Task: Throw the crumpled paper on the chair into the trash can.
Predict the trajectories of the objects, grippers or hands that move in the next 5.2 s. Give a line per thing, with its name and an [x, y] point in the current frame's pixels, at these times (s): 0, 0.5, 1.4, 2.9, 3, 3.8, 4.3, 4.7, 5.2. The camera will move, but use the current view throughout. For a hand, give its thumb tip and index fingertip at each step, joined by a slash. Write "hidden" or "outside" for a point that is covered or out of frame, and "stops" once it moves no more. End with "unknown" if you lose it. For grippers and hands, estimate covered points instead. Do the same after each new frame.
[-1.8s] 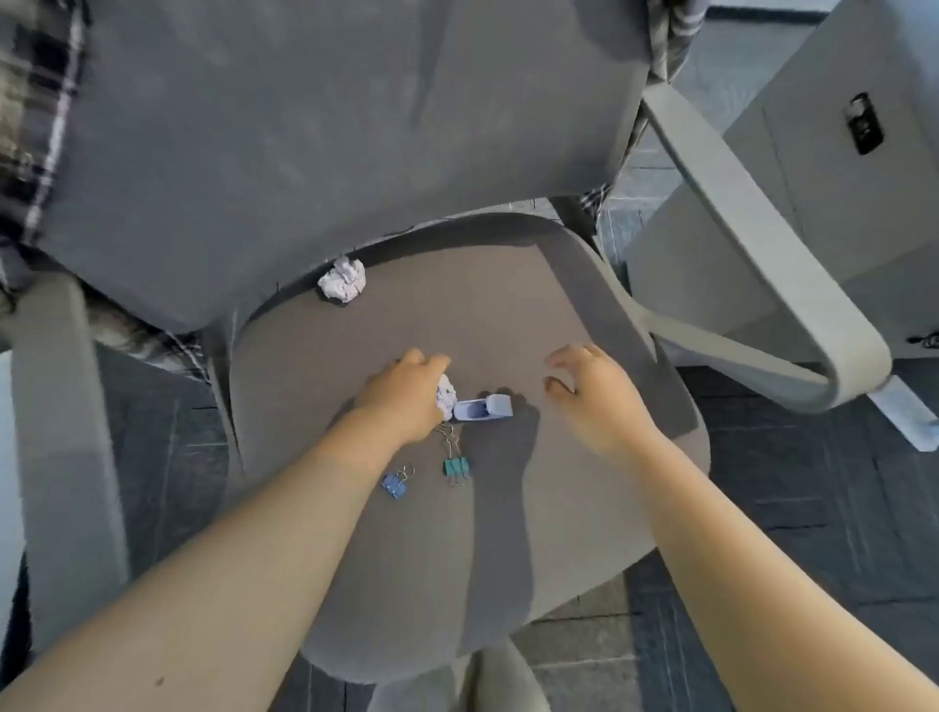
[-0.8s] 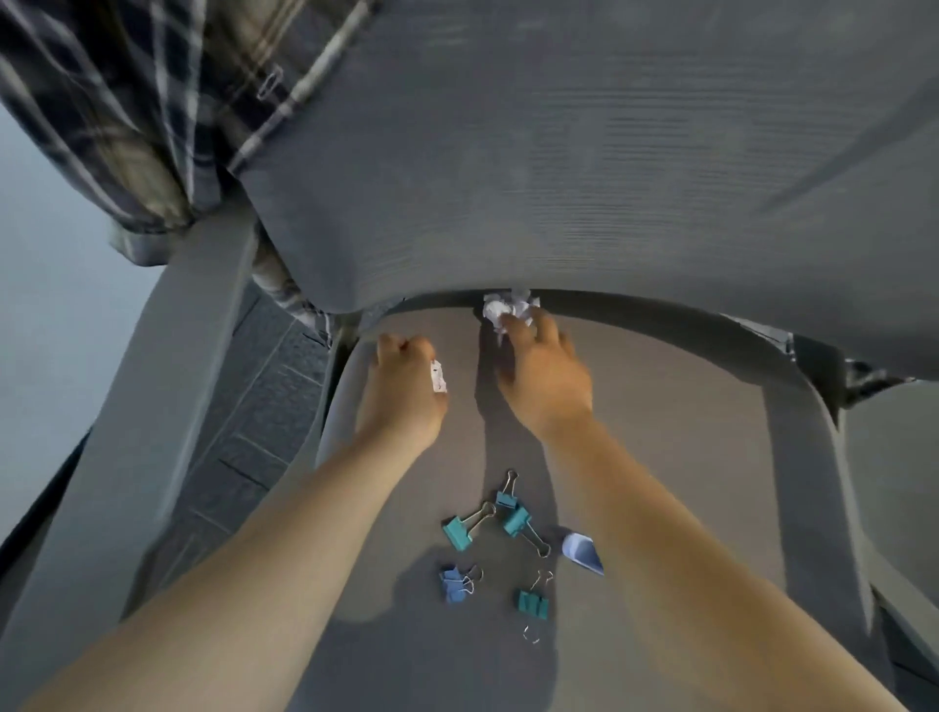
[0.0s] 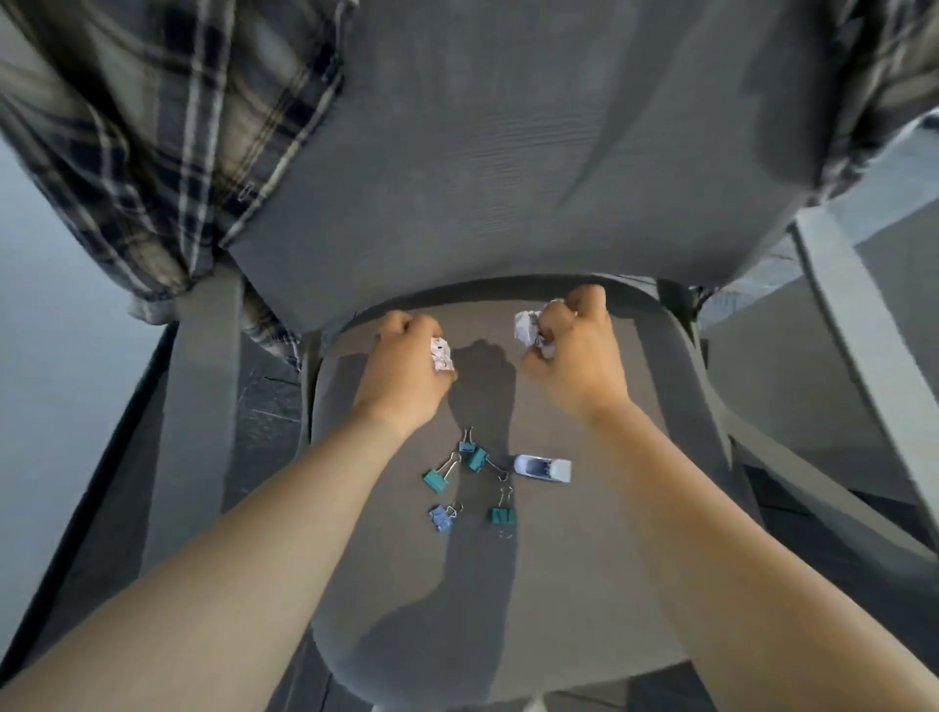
crumpled paper ball: [440, 354] [798, 501] hidden hidden hidden hidden hidden hidden hidden
crumpled paper ball: [531, 330] outside hidden hidden hidden hidden hidden hidden hidden
left hand: [448, 364]/[434, 328] [818, 549]/[818, 454] unknown
right hand: [540, 348]/[544, 334] outside unknown

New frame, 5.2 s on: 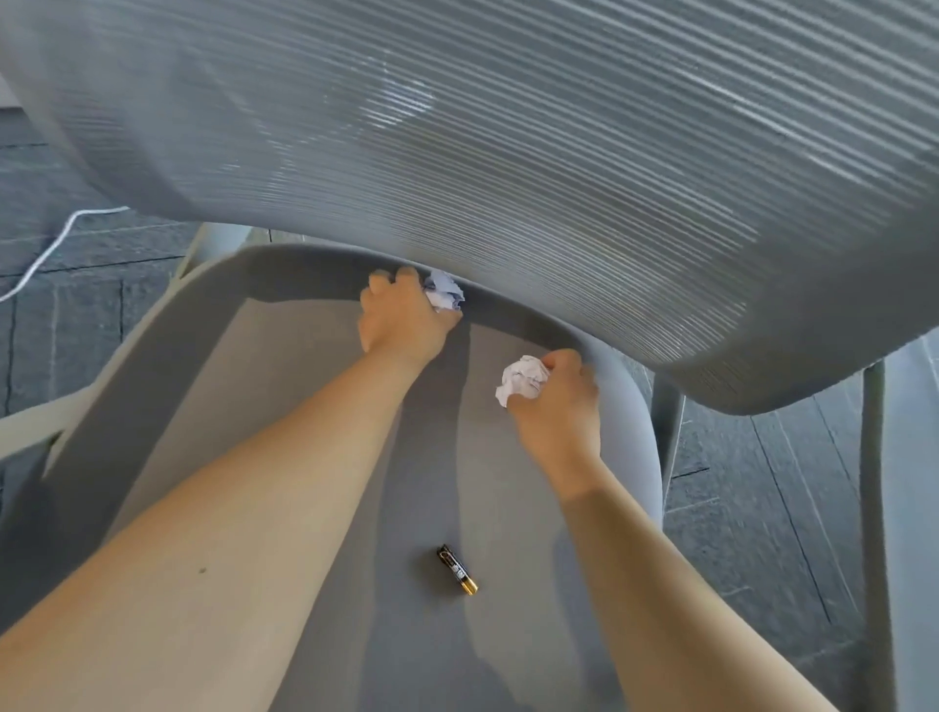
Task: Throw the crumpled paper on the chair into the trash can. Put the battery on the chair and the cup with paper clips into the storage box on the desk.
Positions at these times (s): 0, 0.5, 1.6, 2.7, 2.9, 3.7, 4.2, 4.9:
crumpled paper ball: [522, 380] [431, 453] outside hidden hidden hidden hidden hidden
crumpled paper ball: [443, 292] [290, 396] outside hidden hidden hidden hidden hidden
black and gold battery: [456, 570] [456, 570] [456, 570] [456, 570] [442, 562] [431, 474] outside hidden
clear cup with paper clips: [233, 518] [233, 518] [233, 518] [233, 518] [233, 518] [256, 510] hidden hidden
left hand: [457, 305]/[414, 282] [270, 451]/[232, 383] outside outside outside [284, 552]/[208, 479] unknown
right hand: [508, 387]/[531, 371] [419, 471]/[456, 424] outside outside outside/[437, 645] [420, 519]/[416, 479] outside unknown

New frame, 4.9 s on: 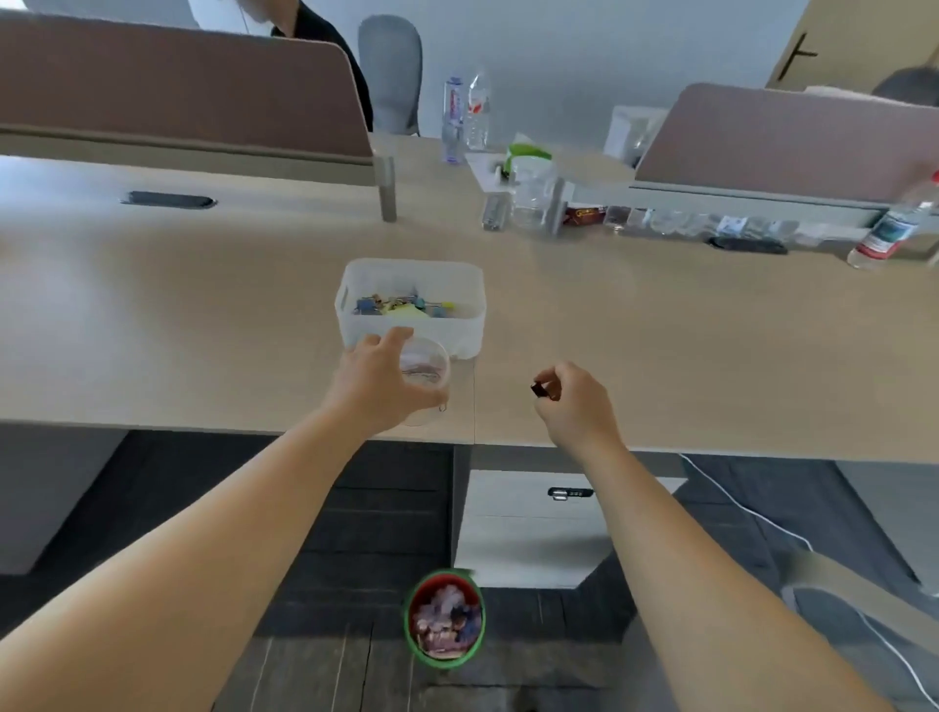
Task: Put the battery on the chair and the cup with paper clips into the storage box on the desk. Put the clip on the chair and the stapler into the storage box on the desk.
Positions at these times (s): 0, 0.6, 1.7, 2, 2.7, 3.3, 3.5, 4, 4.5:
black and gold battery: [540, 389] [444, 269] hidden hidden hidden hidden hidden hidden hidden
clear cup with paper clips: [420, 367] [388, 274] [389, 295] stops
left hand: [450, 387]/[412, 324] [397, 281]/[378, 244] [79, 336]/[76, 330] outside outside outside outside outside outside
right hand: [546, 392]/[535, 379] [452, 280]/[451, 272] [205, 313]/[206, 313] outside outside outside outside outside outside

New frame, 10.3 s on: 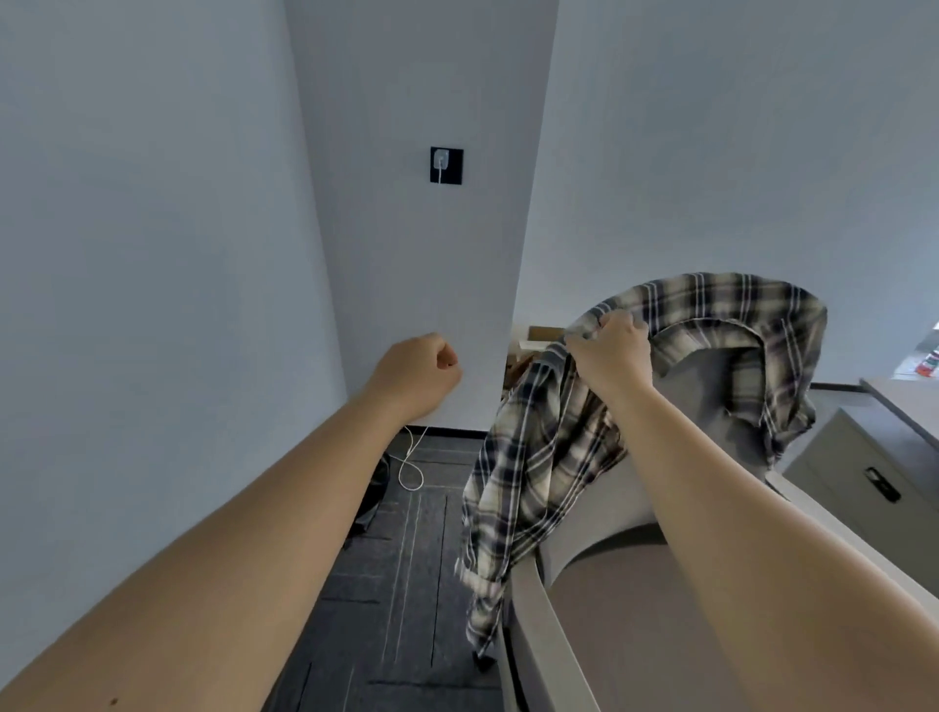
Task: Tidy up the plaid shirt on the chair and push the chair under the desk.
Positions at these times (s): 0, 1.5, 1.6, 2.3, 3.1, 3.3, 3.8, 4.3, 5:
gray office chair draped with plaid shirt: [660, 484] [546, 470] [547, 469] [570, 523] outside outside outside outside outside
left hand: [455, 363]/[450, 359] [588, 347]/[643, 292] [596, 360]/[640, 320] [636, 456]/[671, 395] outside outside outside outside unknown
right hand: [575, 336]/[598, 324] [577, 401]/[603, 392] [583, 410]/[628, 417] [642, 500]/[672, 535] outside unknown

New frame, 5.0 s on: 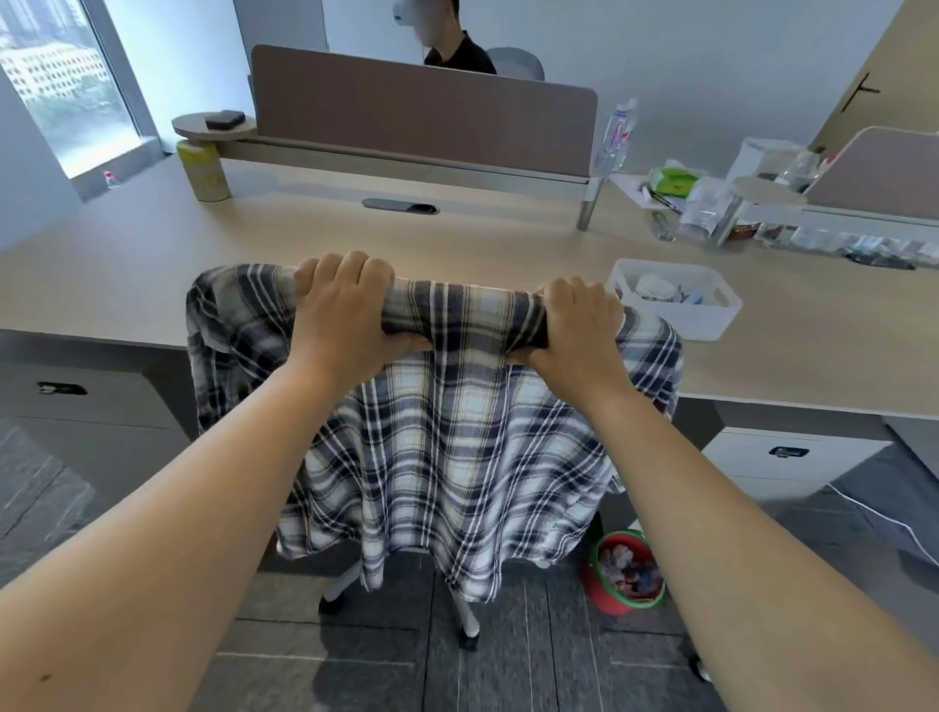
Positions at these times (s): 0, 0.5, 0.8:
gray office chair draped with plaid shirt: [437, 426] [400, 449] [400, 449]
left hand: [429, 340]/[376, 282] [515, 379]/[508, 327] [769, 562]/[742, 540]
right hand: [512, 340]/[538, 301] [610, 410]/[616, 384] outside/[935, 629]

